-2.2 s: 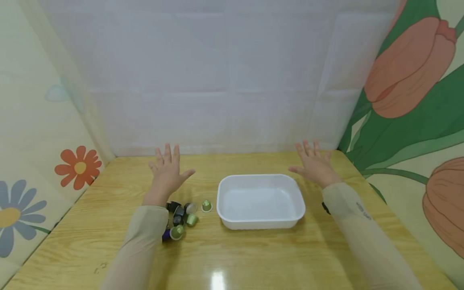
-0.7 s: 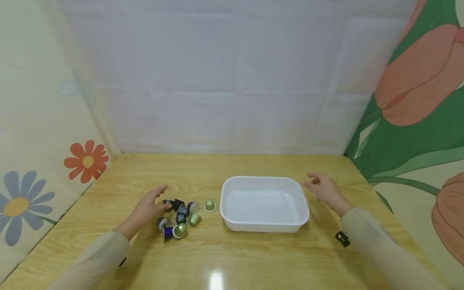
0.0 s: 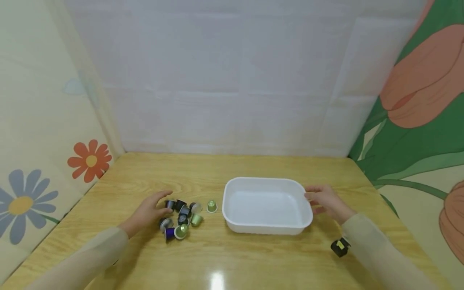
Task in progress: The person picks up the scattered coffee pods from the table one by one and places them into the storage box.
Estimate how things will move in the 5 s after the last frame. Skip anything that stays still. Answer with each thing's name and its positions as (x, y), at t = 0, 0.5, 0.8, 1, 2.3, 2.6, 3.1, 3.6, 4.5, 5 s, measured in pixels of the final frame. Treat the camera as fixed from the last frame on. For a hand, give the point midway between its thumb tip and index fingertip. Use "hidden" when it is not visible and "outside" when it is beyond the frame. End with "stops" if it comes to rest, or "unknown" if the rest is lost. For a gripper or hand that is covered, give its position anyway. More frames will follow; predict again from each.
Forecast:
gray coffee pod: (170, 205) (169, 205) (167, 198) (168, 195) (191, 196) (198, 195) (210, 195) (218, 192) (239, 195) (245, 197)
left hand: (164, 201) (166, 205) (163, 199) (164, 196) (188, 196) (194, 195) (206, 195) (214, 192) (234, 196) (241, 198)

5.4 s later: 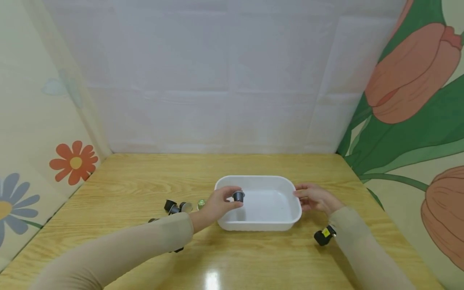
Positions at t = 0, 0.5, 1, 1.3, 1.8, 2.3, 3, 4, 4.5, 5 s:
gray coffee pod: (239, 197) (236, 208) stops
gray coffee pod: (153, 221) (153, 221) (153, 221) (153, 221) (153, 221) (153, 221) (153, 221) (155, 222) (157, 215) (164, 210)
left hand: (234, 197) (219, 191) (197, 193) (189, 194) (174, 200) (165, 205) (156, 213) (153, 218) (155, 211) (162, 205)

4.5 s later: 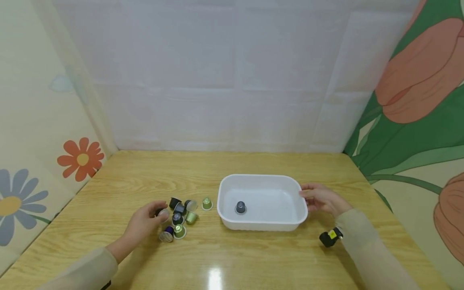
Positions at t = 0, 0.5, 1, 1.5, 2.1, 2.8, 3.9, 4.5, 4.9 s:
gray coffee pod: (162, 213) (170, 208) (182, 203) (190, 199) (205, 196) (216, 191) (233, 185) (230, 193) (230, 193)
left hand: (160, 209) (167, 203) (179, 201) (188, 196) (202, 194) (213, 190) (230, 184) (228, 178) (211, 177)

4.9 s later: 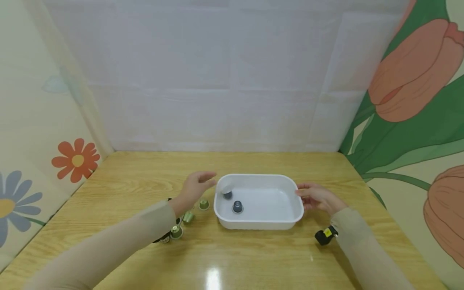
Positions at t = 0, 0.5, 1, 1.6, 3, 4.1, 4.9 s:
black coffee pod: (172, 204) (172, 204) (172, 204) (172, 204) (172, 202) (175, 186) (188, 184)
left hand: (208, 177) (189, 181) (175, 186) (165, 192) (166, 203) (170, 188) (183, 187)

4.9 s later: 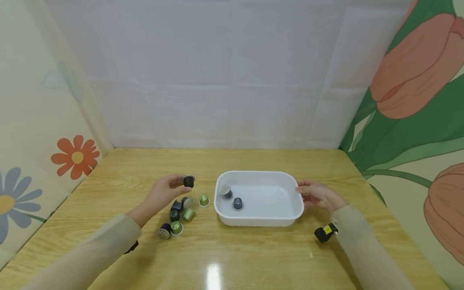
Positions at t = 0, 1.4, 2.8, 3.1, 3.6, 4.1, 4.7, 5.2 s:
black coffee pod: (188, 181) (215, 192) (225, 211) stops
left hand: (183, 184) (208, 193) (197, 194) (182, 197) (169, 202) (171, 200) stops

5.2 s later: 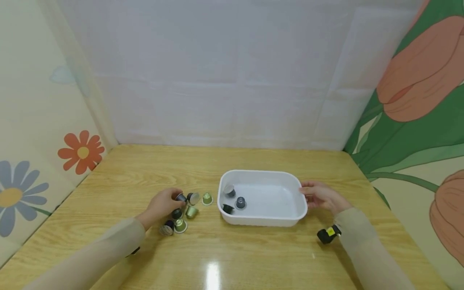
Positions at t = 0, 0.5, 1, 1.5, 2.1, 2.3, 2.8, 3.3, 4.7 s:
gray coffee pod: (181, 198) (180, 194) (182, 189) (192, 186) (207, 187) (213, 188) (226, 190) (234, 195) (245, 212)
left hand: (175, 198) (175, 195) (177, 188) (188, 185) (201, 186) (207, 187) (220, 191) (229, 195) (228, 194)

